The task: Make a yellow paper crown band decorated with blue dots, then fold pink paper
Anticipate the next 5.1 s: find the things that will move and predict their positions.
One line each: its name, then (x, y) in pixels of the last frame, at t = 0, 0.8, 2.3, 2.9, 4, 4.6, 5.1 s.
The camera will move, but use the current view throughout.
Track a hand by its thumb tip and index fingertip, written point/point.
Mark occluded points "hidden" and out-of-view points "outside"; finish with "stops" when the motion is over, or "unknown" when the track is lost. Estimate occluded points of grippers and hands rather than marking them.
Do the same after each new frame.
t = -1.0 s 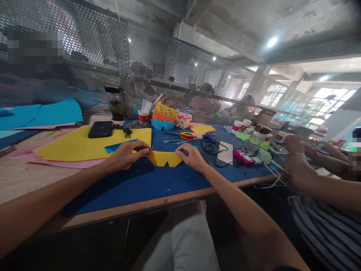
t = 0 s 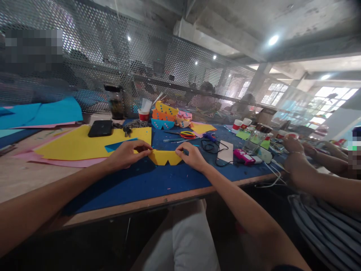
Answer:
yellow paper crown band: (166, 157) (162, 142) (154, 172) (154, 178) stops
left hand: (151, 152)/(152, 151) (150, 144)/(147, 143) (156, 161)/(158, 157) (156, 167)/(158, 172) stops
right hand: (177, 151)/(177, 153) (179, 141)/(176, 139) (164, 169)/(164, 168) stops

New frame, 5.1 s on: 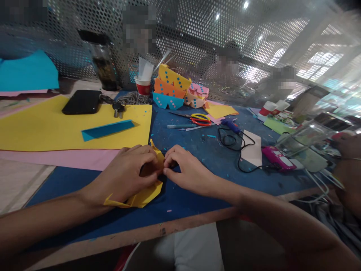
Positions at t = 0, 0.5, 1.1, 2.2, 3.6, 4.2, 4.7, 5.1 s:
yellow paper crown band: (149, 188) (149, 189) (150, 188) (149, 188) (147, 186) (146, 181) (157, 163) (165, 152)
left hand: (155, 170)/(154, 173) (157, 169)/(156, 170) (156, 169)/(156, 169) (153, 169)/(157, 166) (153, 167)/(156, 166) (148, 155)/(154, 158) (143, 159)/(157, 153) (158, 143)/(158, 142)
right hand: (165, 170)/(167, 171) (166, 169)/(167, 170) (164, 172)/(165, 167) (161, 173)/(165, 166) (172, 164)/(166, 161) (137, 213)/(150, 195) (163, 177)/(166, 180) (188, 148)/(187, 156)

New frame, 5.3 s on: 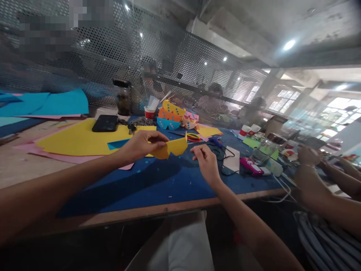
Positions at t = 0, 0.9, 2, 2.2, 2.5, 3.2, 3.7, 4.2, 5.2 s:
yellow paper crown band: (170, 148) (176, 158) (173, 158) (173, 158) (173, 158) (174, 158) (182, 149) (183, 148) (183, 141)
left hand: (168, 144)/(168, 144) (176, 152)/(176, 152) (143, 136)/(145, 134) (141, 135)/(143, 133) (140, 134)/(143, 133) (139, 134)/(140, 132) (139, 134)/(141, 133) (142, 137)/(143, 138) (149, 153)/(152, 153)
right hand: (196, 147)/(191, 153) (200, 155)/(197, 160) (199, 155)/(195, 156) (194, 155)/(191, 153) (188, 151)/(185, 149) (189, 153)/(186, 156) (197, 147)/(194, 150) (198, 146)/(195, 150) (195, 139)/(194, 142)

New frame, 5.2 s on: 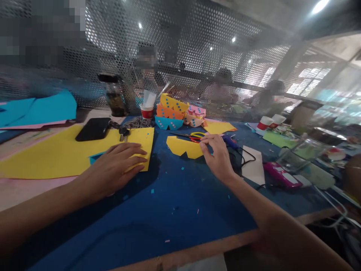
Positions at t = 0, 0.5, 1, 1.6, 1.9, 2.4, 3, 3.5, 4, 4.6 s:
yellow paper crown band: (186, 148) (197, 141) (198, 138) (183, 151) (180, 153) (179, 156) (181, 158) (178, 157) stops
small blue paper dot: (125, 197) (125, 197) (125, 197) (125, 197) (129, 194) (136, 188) (143, 181) (148, 183) stops
left hand: (142, 166)/(147, 164) (176, 174)/(185, 170) (160, 186)/(171, 184) (141, 181)/(151, 181) (138, 190)/(157, 192) (143, 188)/(150, 195) (144, 177)/(142, 185) (149, 180)/(145, 192) (149, 181)/(148, 189) (151, 188)/(152, 185)
right hand: (202, 143)/(200, 147) (212, 137)/(211, 142) (216, 135)/(213, 140) (200, 145)/(198, 149) (197, 147)/(195, 150) (194, 149)/(193, 152) (195, 149)/(193, 150) (145, 189)/(147, 183) (150, 185)/(147, 183) (151, 183)/(148, 181)

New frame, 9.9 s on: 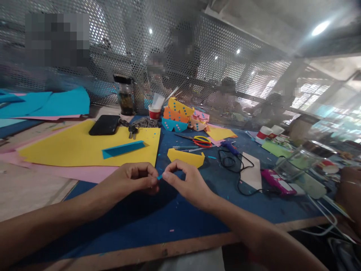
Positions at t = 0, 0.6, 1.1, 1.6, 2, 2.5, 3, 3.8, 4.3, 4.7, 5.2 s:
left hand: (160, 180)/(157, 183) (160, 179)/(158, 181) (161, 179)/(157, 183) (160, 180)/(157, 184) (160, 179)/(158, 182) (159, 180)/(157, 185) (160, 180)/(158, 183) (163, 185)/(153, 189) (162, 185)/(155, 188) (161, 178)/(160, 179) (161, 175)/(159, 174)
right hand: (163, 174)/(165, 177) (162, 176)/(163, 178) (161, 176)/(162, 178) (161, 177)/(163, 179) (162, 175)/(163, 179) (159, 181)/(161, 183) (162, 178)/(163, 181) (159, 185)/(161, 186) (158, 182)/(161, 185) (163, 171)/(165, 174) (161, 174)/(165, 174)

